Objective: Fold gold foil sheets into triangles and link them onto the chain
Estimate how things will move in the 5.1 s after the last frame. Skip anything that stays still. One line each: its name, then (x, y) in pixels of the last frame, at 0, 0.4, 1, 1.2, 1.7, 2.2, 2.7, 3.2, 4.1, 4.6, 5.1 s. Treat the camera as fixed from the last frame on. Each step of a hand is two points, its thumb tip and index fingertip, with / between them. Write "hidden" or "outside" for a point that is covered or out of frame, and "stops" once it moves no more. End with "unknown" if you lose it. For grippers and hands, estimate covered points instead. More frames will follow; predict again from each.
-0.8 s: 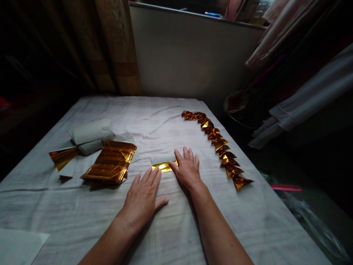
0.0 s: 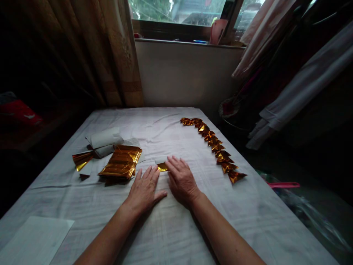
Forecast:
left hand: (163, 191)/(160, 172) (165, 196)/(161, 175) (160, 187)/(166, 183) (158, 186)/(163, 179) (162, 178)/(161, 177) (160, 174)/(159, 174) (160, 173)/(160, 175) (162, 172)/(159, 175) (160, 172)/(159, 172) stops
right hand: (170, 171)/(165, 160) (170, 181)/(173, 167) (169, 179)/(164, 173) (167, 180)/(162, 175) (165, 176)/(163, 171) (166, 173)/(164, 173) (167, 172)/(167, 174) (167, 171)/(167, 172) (169, 172)/(166, 172) (167, 174)/(162, 173) (176, 173)/(169, 170)

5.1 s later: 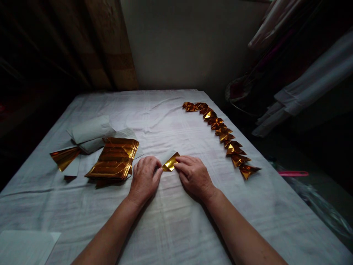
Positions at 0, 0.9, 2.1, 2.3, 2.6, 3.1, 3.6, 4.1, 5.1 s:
small folded gold foil sheet with white backing: (169, 162) (171, 164) (170, 164) (169, 167) (165, 167) (165, 165) (165, 166) (166, 165) (164, 169)
left hand: (160, 168)/(161, 168) (167, 172)/(165, 170) (164, 169)/(163, 171) (161, 169)/(162, 170) (162, 178)/(165, 171) (165, 181)/(169, 173) (166, 182)/(172, 174) (164, 182)/(170, 176) (157, 171)/(160, 165)
right hand: (180, 170)/(172, 166) (186, 166)/(177, 154) (177, 165)/(172, 159) (177, 166)/(173, 165) (173, 174)/(170, 174) (174, 167)/(175, 169) (174, 167)/(175, 168) (178, 165)/(175, 167) (167, 175)/(170, 170)

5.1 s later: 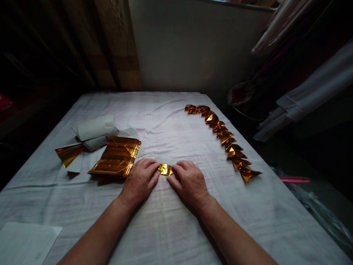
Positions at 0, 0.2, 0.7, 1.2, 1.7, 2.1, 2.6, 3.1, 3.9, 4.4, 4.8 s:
left hand: (158, 171)/(161, 165) (160, 173)/(162, 167) (160, 173)/(160, 173) (162, 173)/(160, 176) (161, 171)/(160, 173) (161, 170)/(161, 168) (162, 171)/(163, 171) (161, 170)/(162, 170) (166, 190)/(171, 172) (162, 179)/(164, 173) (162, 178)/(164, 172)
right hand: (168, 175)/(171, 171) (169, 174)/(171, 171) (173, 173)/(172, 173) (175, 169)/(177, 171) (175, 167)/(179, 172) (175, 166)/(180, 171) (179, 165)/(176, 165) (171, 182)/(170, 165) (173, 182)/(174, 164) stops

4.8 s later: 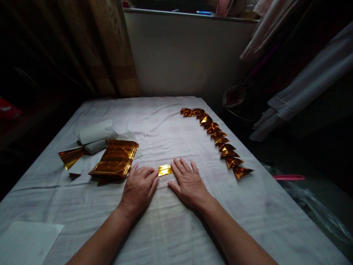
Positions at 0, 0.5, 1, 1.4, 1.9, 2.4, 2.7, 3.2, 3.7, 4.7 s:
small folded gold foil sheet with white backing: (165, 170) (165, 170) (164, 177) (168, 177) (165, 174) (164, 170) stops
left hand: (158, 177)/(160, 172) (158, 175)/(159, 170) (154, 174)/(156, 176) (162, 182)/(169, 173) (165, 182)/(169, 180) (156, 181)/(163, 180) (161, 181)/(162, 181) stops
right hand: (168, 181)/(170, 164) (169, 181)/(170, 165) (176, 176)/(170, 168) (174, 178)/(168, 172) (175, 175)/(168, 170) (171, 179)/(168, 179) (168, 183)/(166, 184) (169, 178)/(168, 179) (167, 179)/(168, 179) (174, 172)/(170, 165)

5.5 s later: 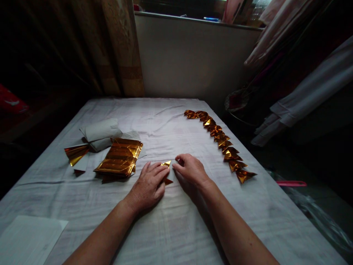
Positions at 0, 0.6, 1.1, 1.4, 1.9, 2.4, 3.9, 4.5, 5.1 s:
small folded gold foil sheet with white backing: (168, 171) (168, 171) (165, 174) (163, 175) (162, 174) (161, 173) (160, 175) stops
left hand: (161, 183)/(172, 171) (159, 177)/(170, 172) (154, 174)/(164, 168) (158, 175)/(154, 178) (164, 183)/(159, 184) (165, 181)/(159, 184) (151, 176)/(151, 175) (152, 183)/(152, 182) (154, 187)/(150, 183)
right hand: (175, 164)/(175, 161) (181, 171)/(172, 165) (173, 176)/(170, 177) (170, 182)/(167, 182) (170, 179)/(169, 180) (169, 180)/(171, 180) (168, 182)/(165, 177) (166, 191)/(165, 183) (164, 182)/(164, 180)

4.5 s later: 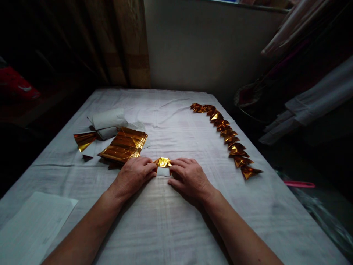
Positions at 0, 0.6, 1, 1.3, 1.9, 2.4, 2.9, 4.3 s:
left hand: (156, 172)/(155, 171) (158, 177)/(154, 172) (156, 169)/(156, 170) (157, 169)/(156, 170) (156, 163)/(156, 162) (156, 162)/(156, 161) (158, 162)/(156, 164) (158, 165)/(156, 166)
right hand: (169, 180)/(168, 173) (167, 172)/(168, 170) (167, 174)/(167, 169) (169, 171)/(167, 172) (173, 164)/(171, 163) (174, 162)/(172, 164) (164, 163)/(171, 163) (174, 163)/(173, 163)

